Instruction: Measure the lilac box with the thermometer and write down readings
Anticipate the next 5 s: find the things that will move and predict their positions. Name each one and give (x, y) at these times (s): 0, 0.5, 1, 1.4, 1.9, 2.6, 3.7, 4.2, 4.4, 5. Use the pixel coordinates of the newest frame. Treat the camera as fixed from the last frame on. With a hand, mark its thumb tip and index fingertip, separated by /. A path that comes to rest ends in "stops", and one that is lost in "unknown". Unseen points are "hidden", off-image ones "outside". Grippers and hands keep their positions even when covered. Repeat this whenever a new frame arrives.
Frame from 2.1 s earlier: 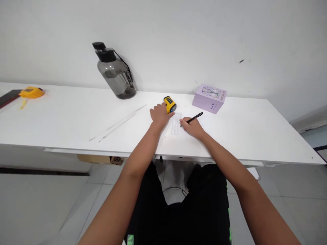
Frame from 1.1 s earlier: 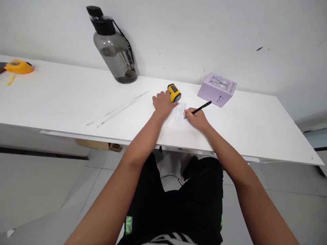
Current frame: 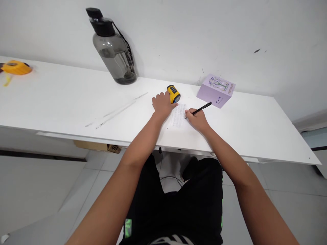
yellow infrared thermometer: (173, 95) (173, 94) (172, 94) (172, 95) (173, 94) (181, 88) (180, 87) (182, 91) (183, 90) (189, 92)
lilac box: (216, 91) (216, 91) (216, 91) (216, 91) (216, 91) (215, 90) (211, 89) (210, 90) (210, 90) (229, 81)
black pen: (198, 110) (201, 110) (199, 110) (205, 109) (200, 109) (205, 112) stops
left hand: (177, 104)/(169, 96) (177, 104)/(169, 96) (177, 104)/(169, 96) (177, 104)/(169, 97) (177, 104)/(169, 97) (184, 99)/(176, 85) (184, 97)/(176, 86) (185, 101)/(178, 88) (186, 100)/(178, 88) (189, 104)/(184, 89)
right hand: (186, 111)/(187, 118) (187, 110)/(189, 118) (186, 111)/(187, 118) (187, 111)/(188, 119) (196, 110)/(194, 101) (211, 99)/(225, 93) (206, 100)/(230, 91) unknown

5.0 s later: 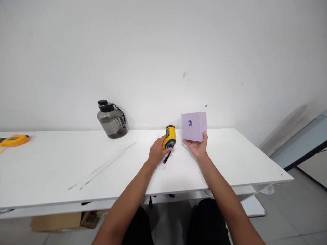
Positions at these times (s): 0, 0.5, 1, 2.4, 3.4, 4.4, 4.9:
lilac box: (194, 127) (185, 129) (182, 129) stops
left hand: (172, 147)/(166, 136) (165, 141)/(174, 143) (158, 138)/(171, 141) (159, 139)/(172, 142) (159, 138)/(172, 141) (159, 139)/(172, 141) (158, 138)/(172, 144)
right hand: (205, 132)/(194, 129) (195, 132)/(186, 132) (191, 134)/(183, 133) stops

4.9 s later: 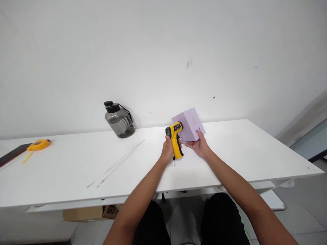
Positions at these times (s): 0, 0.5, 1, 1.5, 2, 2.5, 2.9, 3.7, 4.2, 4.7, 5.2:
yellow infrared thermometer: (175, 138) (174, 138) (173, 137) (164, 131) (162, 134) (164, 135) (163, 135) (167, 138) stops
lilac box: (189, 125) (189, 125) (189, 124) (204, 120) (204, 126) (206, 126) stops
black pen: (174, 158) (174, 158) (174, 158) (174, 158) (174, 158) (174, 158) (174, 158) (175, 149) (191, 153) (188, 150) (186, 150)
left hand: (165, 135)/(180, 140) (165, 134)/(179, 134) (163, 132)/(177, 133) (169, 133)/(164, 134) (168, 137)/(160, 135) (170, 140)/(161, 136) (170, 140)/(156, 132) (172, 144)/(163, 135) stops
right hand: (197, 129)/(189, 130) (197, 129)/(189, 130) (199, 128)/(188, 130) (204, 128)/(219, 122) (202, 131)/(216, 124) (202, 132)/(215, 125) (186, 144)/(178, 139) (183, 149)/(180, 150) (184, 146)/(179, 151) (176, 149)/(180, 157) (177, 149)/(181, 157)

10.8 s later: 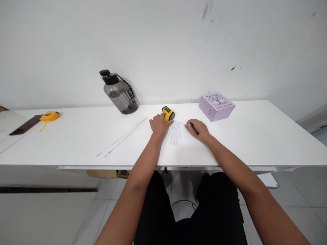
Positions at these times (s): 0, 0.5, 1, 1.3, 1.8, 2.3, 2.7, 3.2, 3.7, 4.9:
yellow infrared thermometer: (168, 114) (167, 114) (167, 114) (167, 115) (168, 112) (173, 110) (176, 109) (174, 109) (171, 108) (175, 111)
lilac box: (217, 106) (217, 106) (217, 106) (217, 106) (216, 106) (216, 106) (216, 106) (228, 98) (216, 93) (197, 99)
left hand: (173, 121)/(165, 115) (173, 120)/(165, 116) (173, 121)/(165, 116) (173, 121)/(165, 116) (174, 119)/(166, 113) (177, 118)/(169, 111) (180, 117)/(172, 108) unknown
right hand: (186, 125)/(186, 125) (191, 125)/(188, 122) (197, 124)/(193, 117) (196, 123)/(192, 114) (224, 105)/(240, 101) (209, 114)/(233, 101) (213, 110)/(230, 102) (242, 104)/(234, 103) (231, 103)/(216, 103) (206, 107)/(201, 106)

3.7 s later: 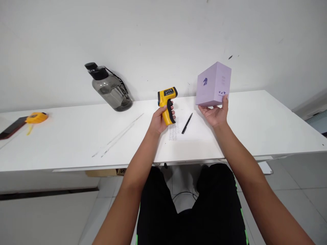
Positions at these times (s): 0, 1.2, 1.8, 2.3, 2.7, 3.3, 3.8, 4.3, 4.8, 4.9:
yellow infrared thermometer: (167, 103) (171, 106) (170, 107) (171, 107) (166, 105) (156, 103) (159, 106) (158, 106) (158, 110) (158, 110)
lilac box: (214, 84) (193, 91) (192, 93) (192, 93) (192, 95) (210, 95) (212, 97) stops
black pen: (187, 123) (187, 123) (187, 123) (187, 123) (187, 123) (187, 123) (187, 123) (179, 120) (196, 101) (196, 102)
left hand: (167, 105)/(172, 103) (174, 110)/(177, 105) (177, 112)/(177, 107) (177, 112)/(176, 108) (172, 107)/(171, 106) (162, 109)/(154, 104) (163, 113)/(156, 107) (167, 111)/(163, 107) (183, 123)/(180, 114) (183, 122)/(177, 114)
right hand: (228, 94)/(213, 95) (203, 100)/(198, 99) (201, 101)/(197, 101) (201, 101)/(196, 102) (200, 101)/(198, 101) (206, 102)/(222, 93) (204, 106)/(215, 96) (185, 122)/(185, 124) (198, 105)/(198, 109) (196, 106)/(197, 110)

